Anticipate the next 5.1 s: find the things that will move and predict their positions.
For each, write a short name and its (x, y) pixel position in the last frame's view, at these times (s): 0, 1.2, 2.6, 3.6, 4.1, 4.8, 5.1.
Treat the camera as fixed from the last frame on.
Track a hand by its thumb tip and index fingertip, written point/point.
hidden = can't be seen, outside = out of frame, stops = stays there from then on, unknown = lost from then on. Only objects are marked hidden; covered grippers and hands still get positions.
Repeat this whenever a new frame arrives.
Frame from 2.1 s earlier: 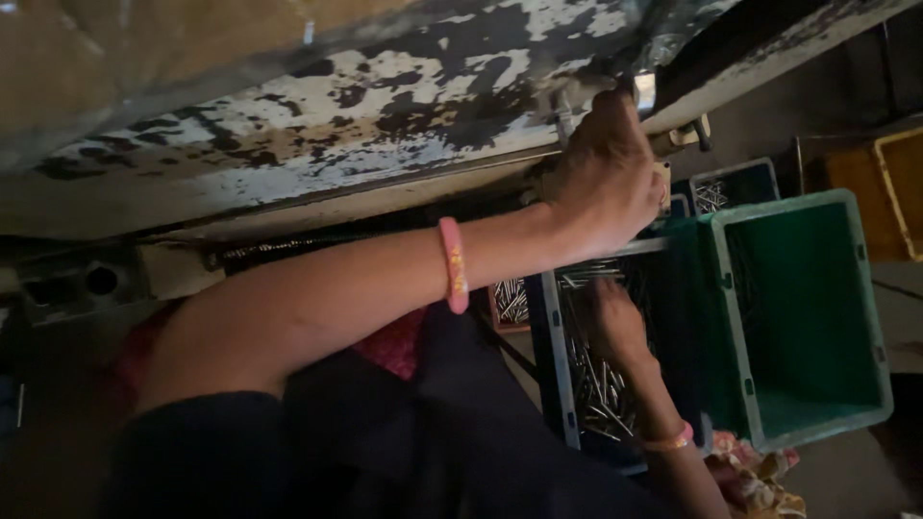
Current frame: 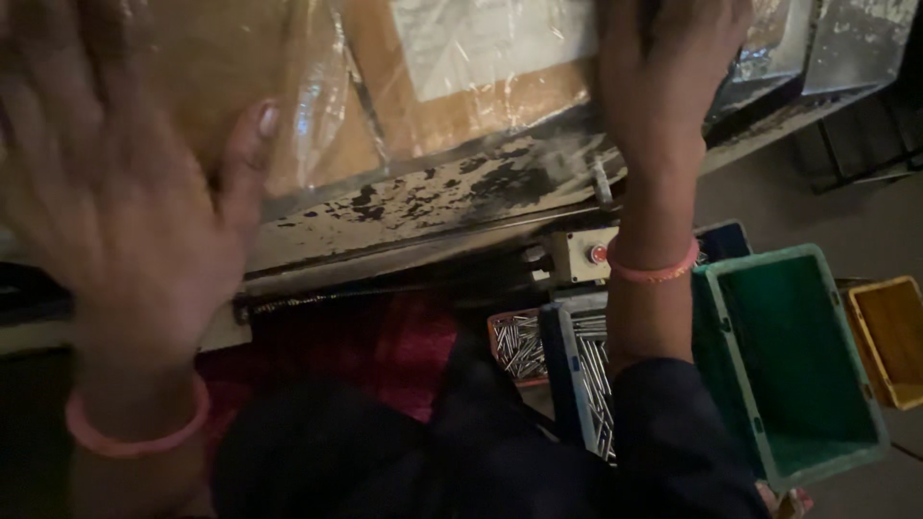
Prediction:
small steel shaft: hidden (643, 1) outside outside outside outside outside
left hand: (242, 113)/outside (255, 95)/outside (250, 89)/outside (245, 87)/outside (246, 81)/outside (233, 79)/outside (220, 79)/outside

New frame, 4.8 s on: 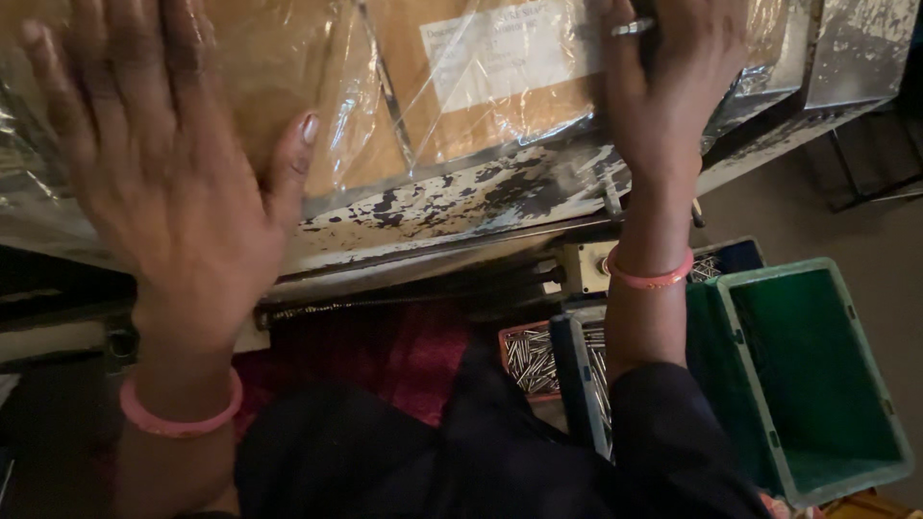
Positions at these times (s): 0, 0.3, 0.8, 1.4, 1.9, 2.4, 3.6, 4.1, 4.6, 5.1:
small steel shaft: (632, 26) (623, 25) (623, 25) (627, 32) (625, 34) (625, 39) (623, 59) (631, 65) (631, 70) (626, 82)
left hand: (287, 113)/outside (278, 112)/outside (259, 126)/outside (272, 125)/outside (281, 109)/outside (290, 98)/outside (287, 92)/outside (293, 87)/outside (288, 85)/outside (220, 136)/(160, 90)
right hand: (624, 3)/(637, 23) (625, 19)/(636, 22) (628, 28)/(643, 36) (626, 17)/(637, 31) (623, 17)/(633, 36) (623, 14)/(629, 20) (622, 17)/(628, 11) (628, 11)/(629, 4) (630, 21)/(631, 28) (633, 52)/(647, 51)

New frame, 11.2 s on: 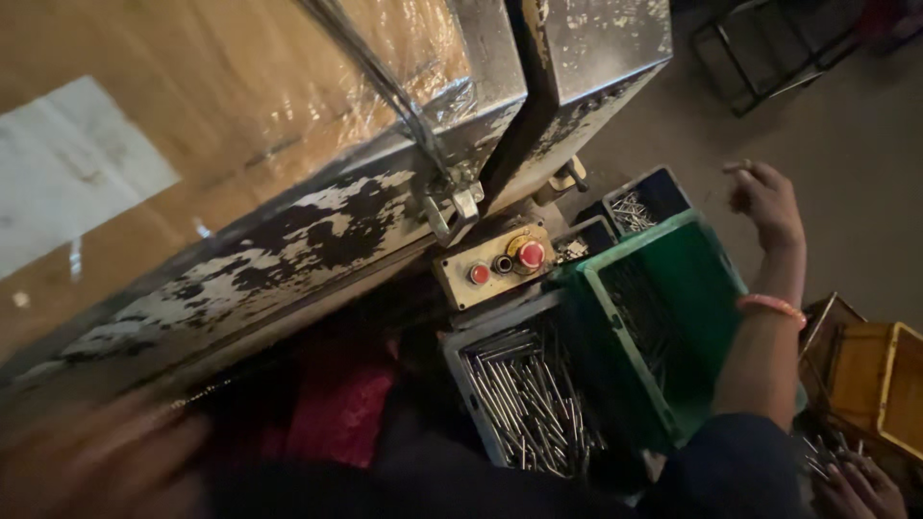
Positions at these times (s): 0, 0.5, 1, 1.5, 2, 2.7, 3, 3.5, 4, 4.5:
small steel shaft: (740, 167) (600, 229) (517, 305) hidden hidden hidden hidden hidden hidden hidden
left hand: (219, 378)/(201, 329) (471, 222)/(475, 207) (472, 223)/(475, 223) (485, 226)/(489, 209) (496, 230)/(498, 202) (484, 230)/(496, 219) (488, 227)/(499, 225) (485, 232)/(497, 215) (474, 229)/(484, 215) (473, 234)/(485, 221)
right hand: (737, 171)/(723, 170) (609, 229)/(586, 212) (519, 315)/(506, 301) (484, 370)/(477, 351) (472, 365)/(467, 350) (470, 358)/(470, 346) (462, 364)/(459, 351) (467, 357)/(467, 349) (469, 354)/(469, 346) (457, 360)/(458, 352)

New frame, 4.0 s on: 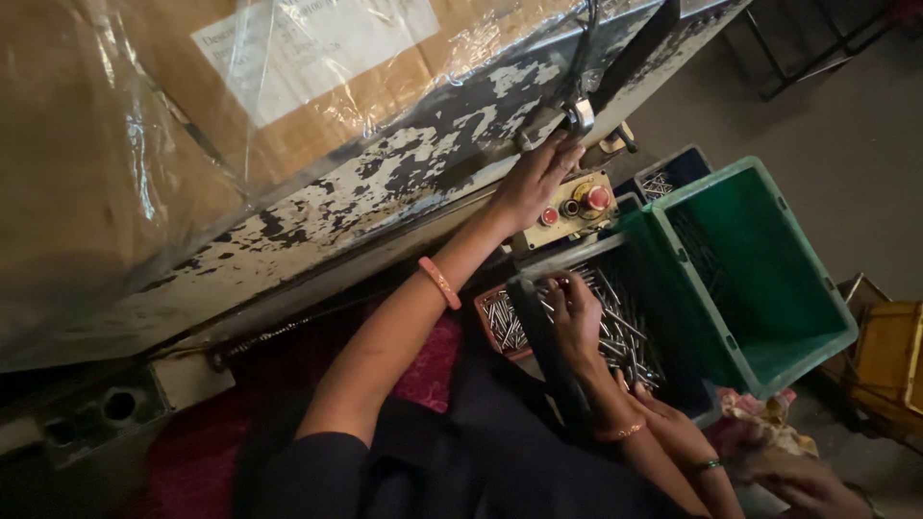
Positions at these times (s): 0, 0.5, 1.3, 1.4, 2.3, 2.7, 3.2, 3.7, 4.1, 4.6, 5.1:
small steel shaft: hidden hidden hidden hidden (700, 196) (730, 184) (728, 167) (717, 181) (740, 163) (730, 161) (741, 152)
left hand: (579, 152)/(580, 146) (582, 153)/(583, 150) (574, 161)/(576, 156) (573, 166)/(576, 155) (539, 226)/(536, 230) (544, 214)/(540, 217) (568, 202)/(559, 210) (569, 190)/(561, 197) (581, 187)/(570, 195) (581, 189)/(571, 192) (589, 182)/(588, 174)
right hand: (551, 286)/(550, 278) (538, 291)/(539, 285) (875, 169)/(891, 164) (838, 169)/(850, 166) (708, 182)/(709, 191) (740, 167)/(739, 179) (748, 145)/(736, 154) (731, 158)/(723, 169) (751, 139)/(743, 151) (731, 130)/(729, 143) (742, 122)/(739, 134)

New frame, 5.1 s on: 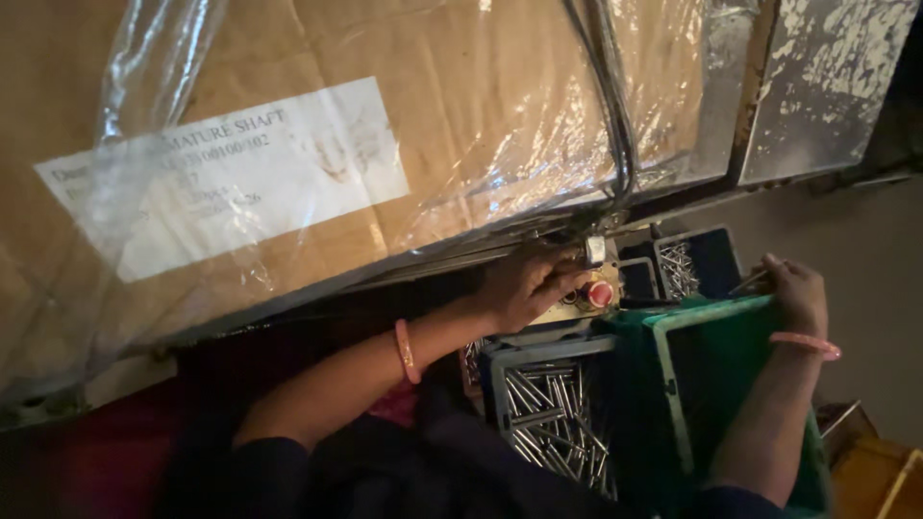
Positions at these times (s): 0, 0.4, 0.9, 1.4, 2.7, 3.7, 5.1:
cardboard-covered sliding machine door: (209, 245) (209, 245) (209, 245) (209, 245) (209, 245) (209, 245) outside
small steel shaft: (751, 280) (757, 274) (760, 270) hidden (747, 277) hidden (445, 351)
left hand: (584, 280)/(586, 267) (596, 276)/(595, 281) (592, 270)/(577, 276) (600, 263)/(590, 263) (585, 269)/(576, 268) (572, 255)/(580, 238) (362, 275)/(385, 269)
right hand: (765, 251)/(757, 261) (775, 246)/(764, 253) (773, 254)/(760, 256) (768, 253)/(756, 254) (764, 255)/(751, 261) (844, 348)/(841, 342) (456, 342)/(449, 323)

